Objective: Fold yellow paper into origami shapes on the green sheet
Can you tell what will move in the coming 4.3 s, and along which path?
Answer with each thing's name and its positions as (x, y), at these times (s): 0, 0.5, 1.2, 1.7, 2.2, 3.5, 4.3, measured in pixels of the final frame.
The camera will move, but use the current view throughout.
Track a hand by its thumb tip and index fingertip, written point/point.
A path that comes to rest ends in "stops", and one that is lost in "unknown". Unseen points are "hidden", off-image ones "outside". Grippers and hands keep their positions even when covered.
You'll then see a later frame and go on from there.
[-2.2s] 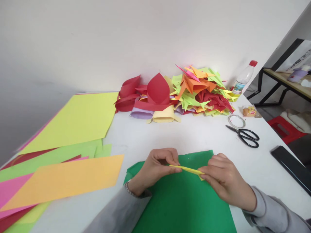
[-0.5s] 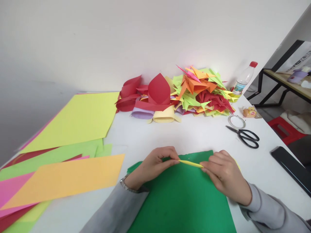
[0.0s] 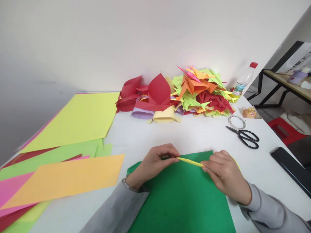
left hand: (179, 159)/(180, 158) (180, 159)/(180, 162) (187, 169)/(191, 164) (187, 166)/(188, 171) (187, 168)/(185, 171) (181, 162)/(181, 163) (188, 166)/(190, 172)

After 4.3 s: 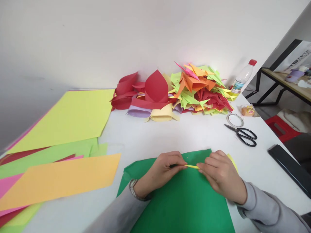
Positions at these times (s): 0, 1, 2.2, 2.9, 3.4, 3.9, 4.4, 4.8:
left hand: (186, 164)/(188, 170) (191, 171)/(192, 179) (190, 172)/(194, 173) (192, 174)/(196, 170) (192, 178)/(197, 174) (192, 176)/(197, 172) (192, 174)/(197, 169) (193, 173)/(196, 170)
right hand: (201, 168)/(198, 169) (198, 169)/(203, 178) (200, 170)/(201, 176) (198, 169)/(197, 170) (197, 167)/(195, 164) (199, 167)/(196, 166) (200, 170)/(198, 170) (198, 170)/(198, 170)

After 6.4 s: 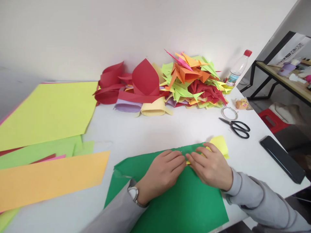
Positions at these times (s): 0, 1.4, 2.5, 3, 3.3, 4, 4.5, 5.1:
folded yellow paper: (190, 162) (189, 162) (189, 163) (190, 160) (190, 159) (192, 155) stops
left hand: (184, 164)/(186, 167) (187, 163)/(185, 167) (187, 164)/(181, 170) (184, 161)/(177, 169) (185, 161)/(174, 169) (183, 159)/(184, 156) (181, 159)/(181, 161) (180, 158)/(179, 158)
right hand: (190, 161)/(188, 159) (191, 161)/(192, 164) (193, 162)/(192, 163) (194, 159)/(192, 159) (196, 158)/(193, 158) (199, 154)/(195, 156) (199, 155)/(195, 155) (201, 154)/(195, 153)

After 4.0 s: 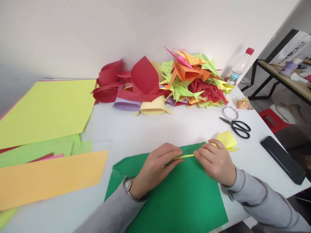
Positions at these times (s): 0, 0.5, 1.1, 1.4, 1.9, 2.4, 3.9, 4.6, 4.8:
folded yellow paper: (192, 155) (191, 155) (191, 154) (191, 155) (187, 162) (190, 157) (186, 157) (189, 154) (188, 155)
left hand: (182, 160)/(184, 156) (181, 159)/(181, 161) (180, 158)/(179, 159) (179, 158)/(176, 164) (184, 162)/(182, 166) (184, 162)/(189, 156) (183, 164)/(189, 163) (176, 162)/(184, 157) (178, 161)/(185, 158)
right hand: (199, 154)/(195, 156) (199, 155)/(195, 155) (201, 154)/(195, 154) (200, 153)/(193, 154) (191, 162)/(188, 161) (191, 157)/(192, 158) (193, 163)/(191, 165) (192, 160)/(192, 152) (194, 158)/(192, 155)

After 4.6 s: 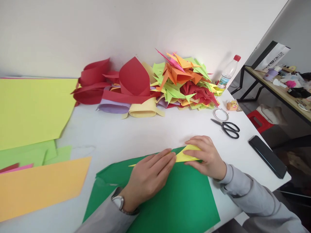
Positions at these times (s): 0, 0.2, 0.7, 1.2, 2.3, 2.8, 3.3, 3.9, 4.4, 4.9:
folded yellow paper: (181, 157) (180, 157) (180, 162) (181, 162) (180, 156) (177, 139) (185, 141) (172, 173) (173, 175) (174, 180)
left hand: (168, 165)/(176, 160) (170, 164)/(177, 160) (173, 166)/(182, 164) (173, 167)/(181, 165) (168, 164)/(175, 162) (164, 154)/(172, 144) (172, 166)/(168, 151) (170, 165)/(170, 149) (175, 172)/(174, 172) (178, 171)/(178, 172)
right hand: (184, 163)/(184, 154) (186, 160)/(184, 157) (183, 165)/(182, 162) (182, 168)/(182, 164) (188, 160)/(189, 156) (182, 166)/(179, 152) (190, 155)/(182, 158) (188, 176)/(193, 179) (185, 171)/(189, 170) (184, 167)/(188, 170)

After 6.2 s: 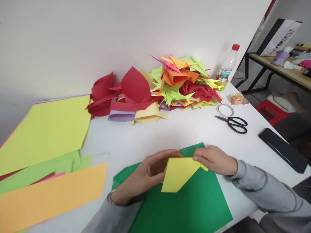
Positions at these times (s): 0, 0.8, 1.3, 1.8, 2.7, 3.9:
folded yellow paper: (180, 172) (178, 179) (176, 173) (176, 174) (179, 176) (182, 169)
left hand: (173, 173)/(181, 155) (183, 173)/(184, 164) (179, 166)/(182, 160) (170, 162)/(180, 159) (181, 164)/(181, 173) (178, 159)/(177, 157)
right hand: (193, 157)/(198, 164) (190, 163)/(195, 167) (191, 162)/(196, 166) (191, 162)/(198, 167) (191, 164)/(197, 168) (193, 158)/(199, 165)

